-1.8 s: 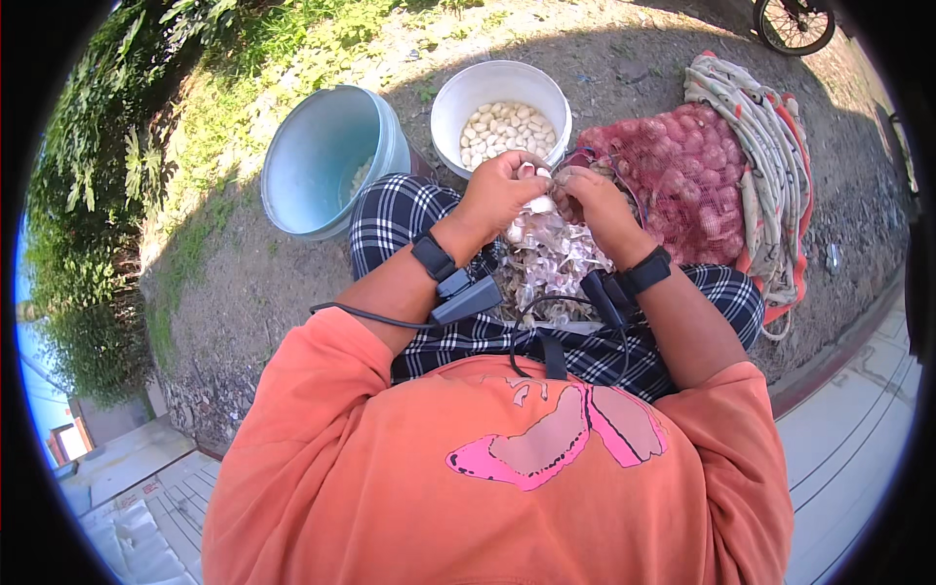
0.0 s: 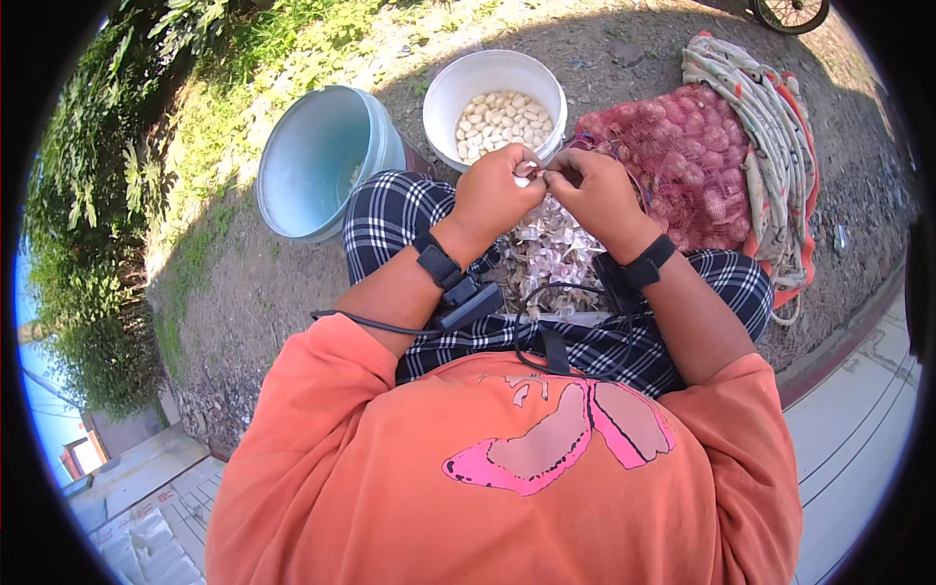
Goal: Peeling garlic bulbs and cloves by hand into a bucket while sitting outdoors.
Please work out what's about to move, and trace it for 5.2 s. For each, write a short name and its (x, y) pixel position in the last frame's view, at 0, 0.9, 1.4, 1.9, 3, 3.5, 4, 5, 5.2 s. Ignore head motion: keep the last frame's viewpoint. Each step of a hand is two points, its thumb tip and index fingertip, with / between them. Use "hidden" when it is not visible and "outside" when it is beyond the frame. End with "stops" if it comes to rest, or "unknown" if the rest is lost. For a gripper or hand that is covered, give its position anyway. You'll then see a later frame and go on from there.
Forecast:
garlic bulb: (522, 177) (531, 188) (532, 190) (527, 174) (537, 199) (535, 190) (321, 168) (546, 166) (531, 189)
small garlic clove: (537, 173) (545, 166) (546, 166) (550, 167) (557, 170) (553, 161) (304, 136) hidden hidden
left hand: (543, 182)/(531, 171) (545, 172)/(537, 162) (545, 174)/(537, 166) (546, 177)/(547, 163) (551, 177)/(553, 174) (546, 166)/(548, 167) (299, 142)/(311, 139) (568, 166)/(560, 157) (559, 192)/(546, 180)
right hand: (556, 178)/(557, 169) (563, 174)/(556, 170) (562, 174)/(558, 171) (566, 173)/(568, 171) (581, 160)/(572, 163) (623, 159)/(614, 157) (590, 173)/(584, 175) (585, 160)/(584, 174) (570, 183)/(569, 187)

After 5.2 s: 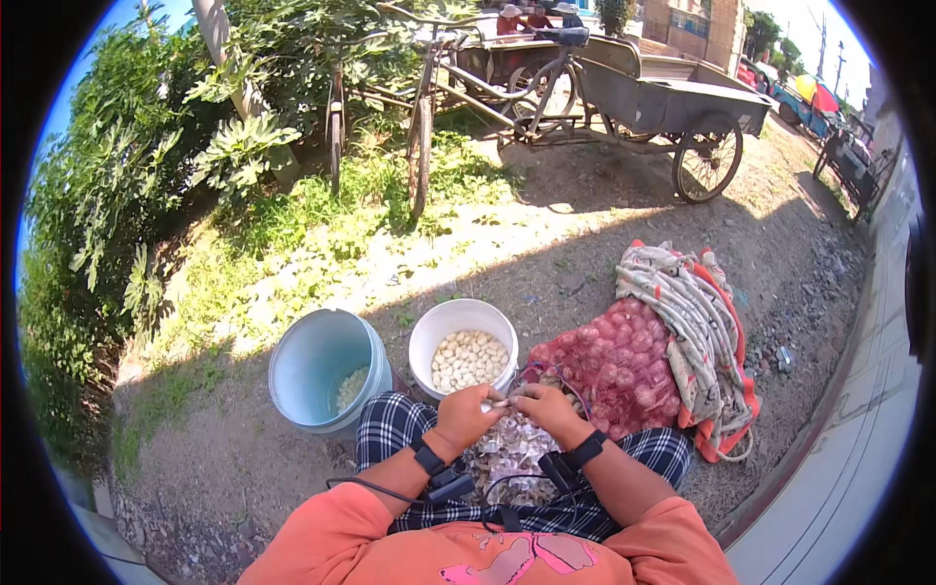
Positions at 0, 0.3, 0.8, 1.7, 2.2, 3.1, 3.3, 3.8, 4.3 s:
garlic bulb: (487, 407) (496, 432) (522, 462) (493, 458) (496, 453) (492, 444) (491, 443) (498, 449) (397, 401)
small garlic clove: hidden hidden hidden (500, 443) (510, 443) (513, 439) (518, 438) (505, 423) (376, 362)
left hand: (507, 407)/(498, 399) (513, 437)/(505, 427) (529, 463)/(524, 452) (500, 450)/(501, 437) (511, 457)/(507, 441) (505, 448)/(501, 439) (510, 449)/(506, 440) (502, 429)/(509, 429) (371, 371)/(393, 370)
right hand: (516, 400)/(516, 403) (524, 428)/(522, 426) (538, 453)/(537, 454) (517, 455)/(511, 447) (523, 446)/(519, 446) (526, 433)/(522, 433) (530, 431)/(525, 431) (544, 423)/(545, 437) (552, 419)/(554, 432)

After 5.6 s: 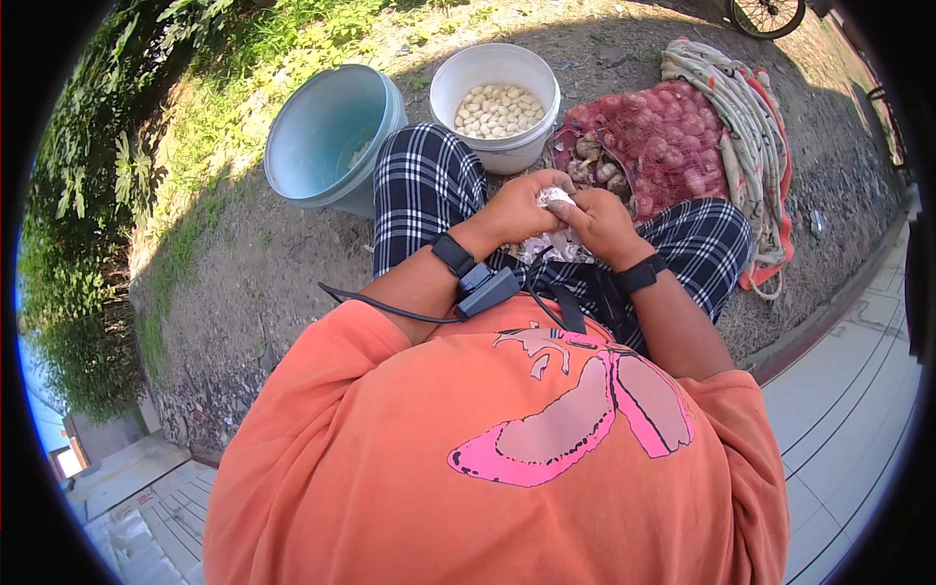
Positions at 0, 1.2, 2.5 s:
left hand: (565, 222)/(569, 195) (570, 202)/(568, 180) (557, 187)/(562, 181)
right hand: (556, 208)/(566, 215) (578, 180)/(569, 206) (581, 196)/(577, 199)

